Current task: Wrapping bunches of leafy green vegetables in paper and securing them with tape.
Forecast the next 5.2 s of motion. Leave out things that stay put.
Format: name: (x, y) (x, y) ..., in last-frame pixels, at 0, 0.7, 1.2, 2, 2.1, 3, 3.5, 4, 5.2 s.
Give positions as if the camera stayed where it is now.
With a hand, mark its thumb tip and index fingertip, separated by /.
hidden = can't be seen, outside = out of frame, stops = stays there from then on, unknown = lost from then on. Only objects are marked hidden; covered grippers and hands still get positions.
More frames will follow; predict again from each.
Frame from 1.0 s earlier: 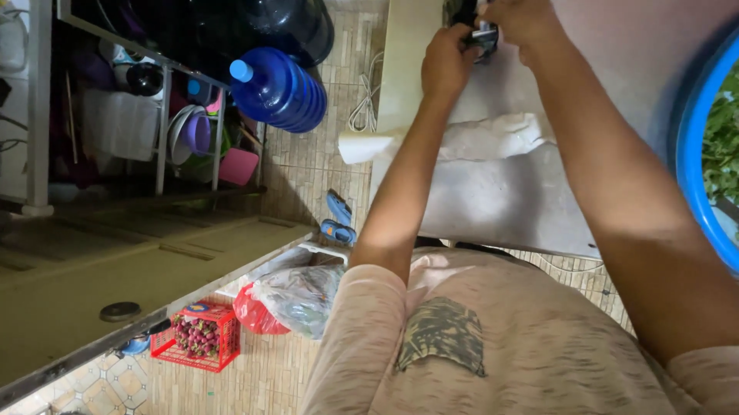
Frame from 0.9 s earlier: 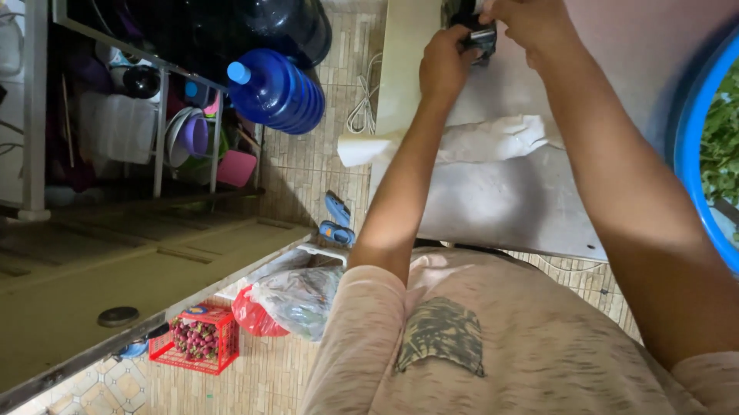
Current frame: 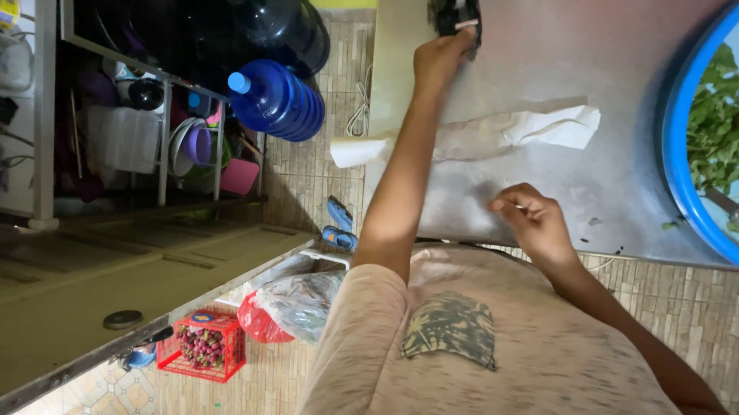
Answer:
white paper-wrapped vegetable bundle: (464, 138) (464, 138) (464, 138) (464, 138) (464, 138) (464, 138) (443, 136) (485, 143) (540, 148)
strip of clear tape: (482, 121) (549, 150) (555, 154) (550, 162) (547, 162) (544, 189) (542, 186) (553, 171) hidden
left hand: (472, 33)/(471, 44) (546, 61)/(552, 56) (557, 71)/(560, 70) (544, 82)/(550, 83) (548, 83)/(548, 70) (536, 160)/(560, 108) (532, 132)/(536, 108) (571, 127)/(568, 105) (629, 148)/(634, 71)
right hand: (498, 202)/(490, 208) (562, 236)/(549, 247) (569, 238)/(556, 245) (562, 236)/(549, 245) (559, 234)/(546, 242) (551, 234)/(543, 240) (550, 233)/(542, 240) (552, 210)/(542, 218) unknown

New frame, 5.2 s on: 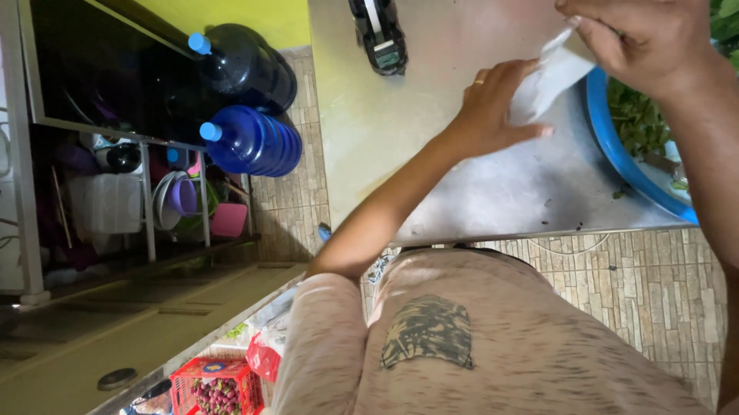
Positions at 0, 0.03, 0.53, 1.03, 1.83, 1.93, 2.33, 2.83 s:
white paper-wrapped vegetable bundle: (485, 144) (485, 143) (488, 136) (470, 129) (480, 152) (486, 157) (488, 188) (477, 159)
strip of clear tape: hidden hidden (568, 57) (563, 82) (543, 119) (549, 128) (541, 117) hidden
left hand: (548, 132)/(536, 62) (551, 124)/(540, 60) (547, 111)/(549, 108) (533, 106)/(527, 117) (531, 113)/(535, 122) (535, 126)/(538, 133) (550, 169)/(523, 160) (539, 118)/(507, 118)

